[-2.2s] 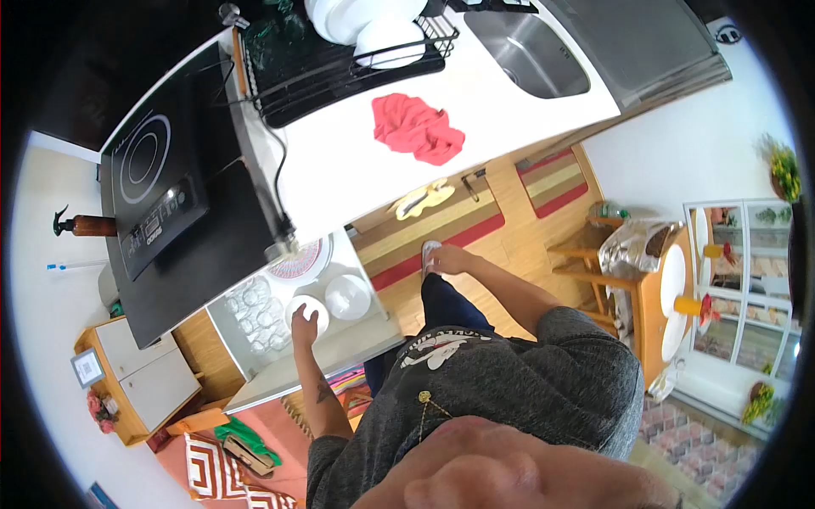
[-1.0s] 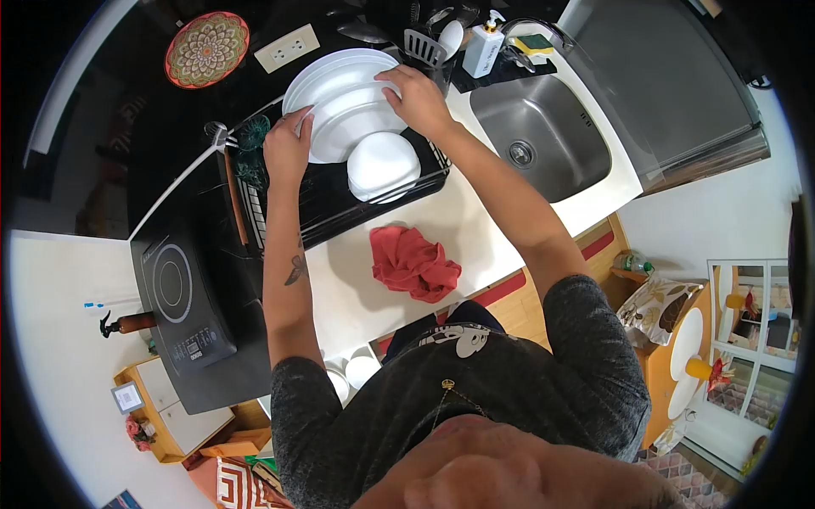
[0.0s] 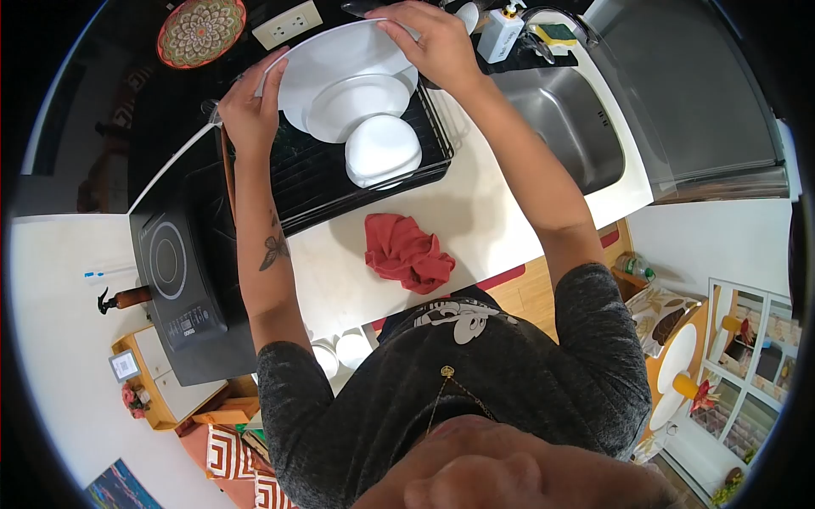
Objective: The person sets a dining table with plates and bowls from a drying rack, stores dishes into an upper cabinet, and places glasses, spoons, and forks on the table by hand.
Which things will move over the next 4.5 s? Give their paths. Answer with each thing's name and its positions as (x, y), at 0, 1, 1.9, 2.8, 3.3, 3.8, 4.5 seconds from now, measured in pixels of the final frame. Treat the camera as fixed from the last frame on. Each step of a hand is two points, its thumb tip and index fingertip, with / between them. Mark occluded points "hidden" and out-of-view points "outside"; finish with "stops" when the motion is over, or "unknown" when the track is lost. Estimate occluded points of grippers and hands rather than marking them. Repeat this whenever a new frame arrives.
large white plate: (341, 66) (601, 208) (624, 275) (622, 438) (633, 442) (641, 434) (666, 427)
large white plate: hidden (353, 79) (290, 69) (658, 338) (676, 351) (676, 355) (677, 361)
left hand: (283, 59)/(282, 51) (320, 62)/(311, 58) (202, 134)/(197, 133) (671, 316)/(667, 312) (692, 335)/(689, 330) (688, 348)/(687, 342) (690, 393)/(697, 386)
right hand: (385, 25)/(380, 17) (659, 211)/(665, 205) (668, 298)/(676, 298) (610, 459)/(609, 460) (607, 460)/(605, 460) (613, 446)/(611, 446) (646, 434)/(643, 436)

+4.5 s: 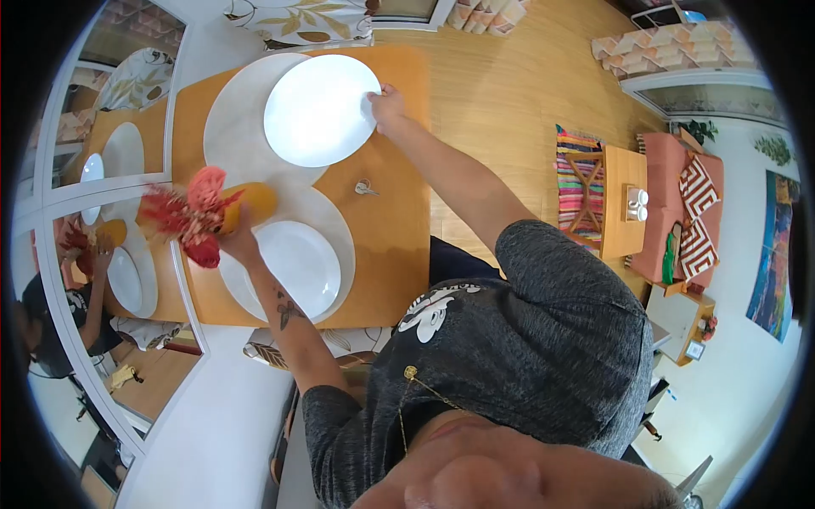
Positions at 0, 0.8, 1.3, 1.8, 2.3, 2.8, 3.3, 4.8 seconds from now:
large white plate: (322, 111) (273, 125) (273, 125) (265, 123) stops
white bowl: (552, 474) (552, 474) (552, 474) (552, 474) (552, 474) (552, 474) (554, 473) (551, 497)
yellow vase with red flowers: (237, 209) (181, 209) stops
left hand: (245, 199)/(213, 202) (185, 195)/(171, 204) (269, 192)/(245, 186) (360, 239)/(344, 223) (565, 264)/(574, 251) (602, 376)/(606, 372) (607, 427)/(603, 424) (555, 477)/(555, 471)
right hand: (366, 91)/(371, 86) (308, 101)/(313, 96) (314, 102)/(322, 92) (516, 242)/(517, 236) (546, 366)/(544, 365) (577, 425)/(577, 422) (562, 480)/(557, 486) (555, 503)/outside

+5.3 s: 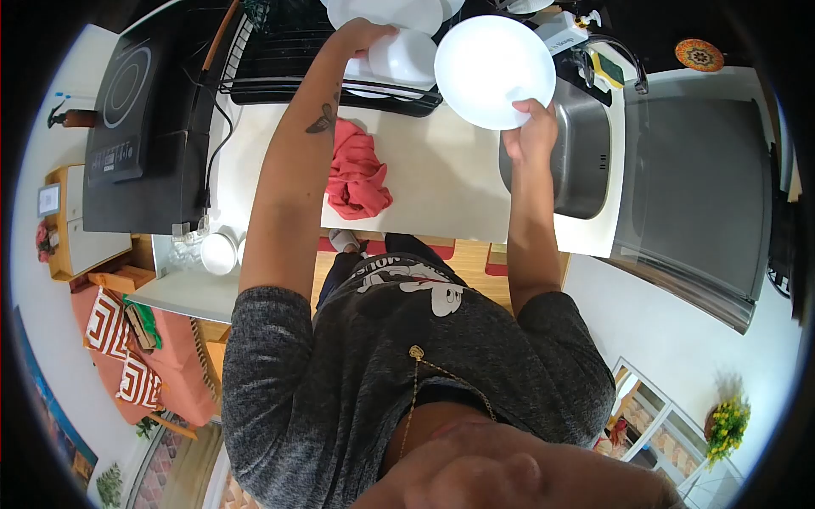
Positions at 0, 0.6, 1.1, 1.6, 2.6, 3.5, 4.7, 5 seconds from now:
white bowl: (494, 73) (509, 107) (306, 261) (360, 469) (529, 468) (541, 468) hidden hidden
white bowl: (404, 59) (364, 43) (288, 373) (417, 489) (567, 419) (564, 439) hidden hidden
left hand: (396, 31)/(378, 42) (319, 1)/outside (312, 370)/(303, 364) (423, 473)/(420, 477) (562, 414)/(561, 416) (553, 435)/(557, 441) (293, 359)/(284, 347) (272, 317)/(269, 299)
right hand: (517, 100)/(528, 70) (529, 124)/(517, 95) (329, 237)/(300, 224) (348, 449)/(343, 445) (517, 464)/(517, 461) (520, 461)/(518, 463) (369, 227)/(363, 214) (413, 138)/(414, 118)

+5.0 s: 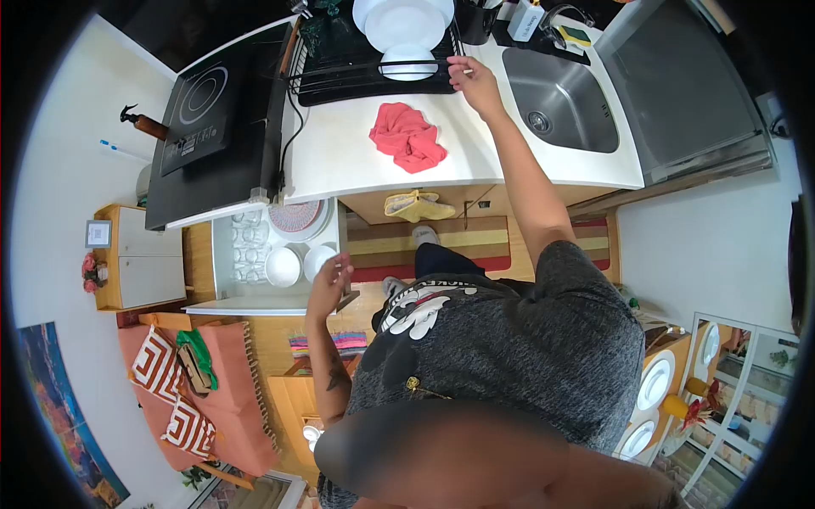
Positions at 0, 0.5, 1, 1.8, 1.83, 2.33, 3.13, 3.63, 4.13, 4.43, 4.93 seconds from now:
white bowl: (407, 62) (407, 63) (410, 66) (405, 67) (404, 67) (404, 67) (406, 19) (324, 158) (365, 122) (343, 148) (309, 269)
red cloth: (406, 136) (406, 136) (406, 136) (406, 136) (406, 136) (406, 136) (406, 136) (388, 130) (302, 124) (382, 113) (383, 136)
left hand: (350, 264)/(345, 253) (383, 38)/(374, 36) (401, 37)/(395, 55) (378, 51)/(383, 51) (378, 51)/(383, 51) (378, 55)/(385, 62) (360, 16)/(364, 16) (294, 161)/(295, 162) (321, 128)/(310, 130) (302, 162)/(292, 164) (290, 283)/(286, 285)
right hand: (451, 69)/(447, 60) (414, 63)/(416, 41) (407, 48)/(417, 38) (392, 52)/(400, 34) (391, 52)/(398, 35) (389, 50)/(390, 37) (423, 9)/outside (392, 140)/(383, 124) (359, 102)/(339, 105) (382, 94)/(363, 103) (394, 135)/(384, 122)

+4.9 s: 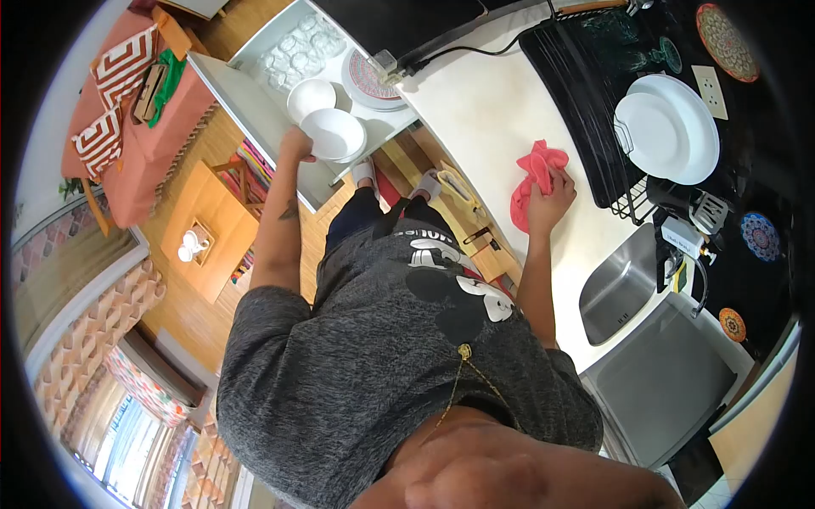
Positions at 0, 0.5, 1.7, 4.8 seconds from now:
white bowl: (332, 135) (344, 133) hidden (351, 142)
red cloth: (536, 182) (539, 179) (518, 168) (518, 168)
left hand: (305, 136)/(300, 131) (330, 146)/(324, 144) (724, 188)/(728, 183) unknown
right hand: (537, 178)/(548, 163) (539, 181)/(549, 162) (683, 164)/(699, 164) unknown

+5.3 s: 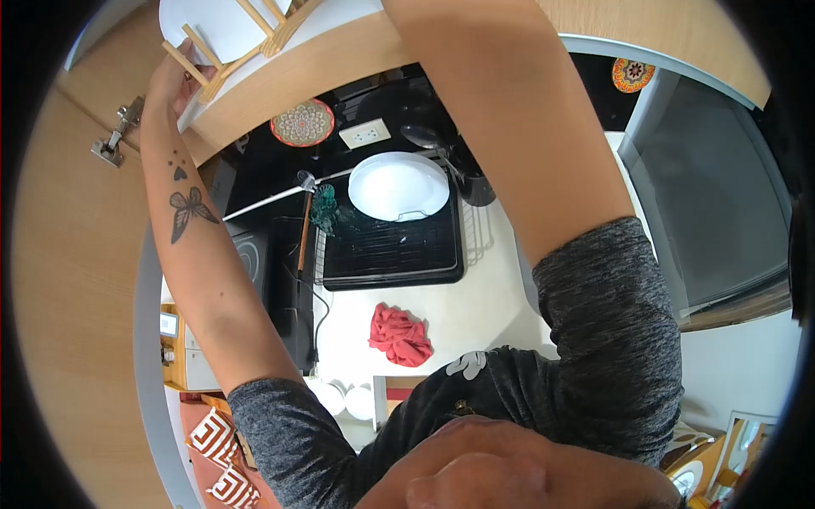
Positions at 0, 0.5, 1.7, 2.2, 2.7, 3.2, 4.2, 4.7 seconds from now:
large white plate: (399, 188) (399, 188) (394, 186) (382, 193) (439, 258) (526, 284) (567, 234) (579, 233)
small white plate: hidden hidden hidden hidden hidden outside outside (210, 5)

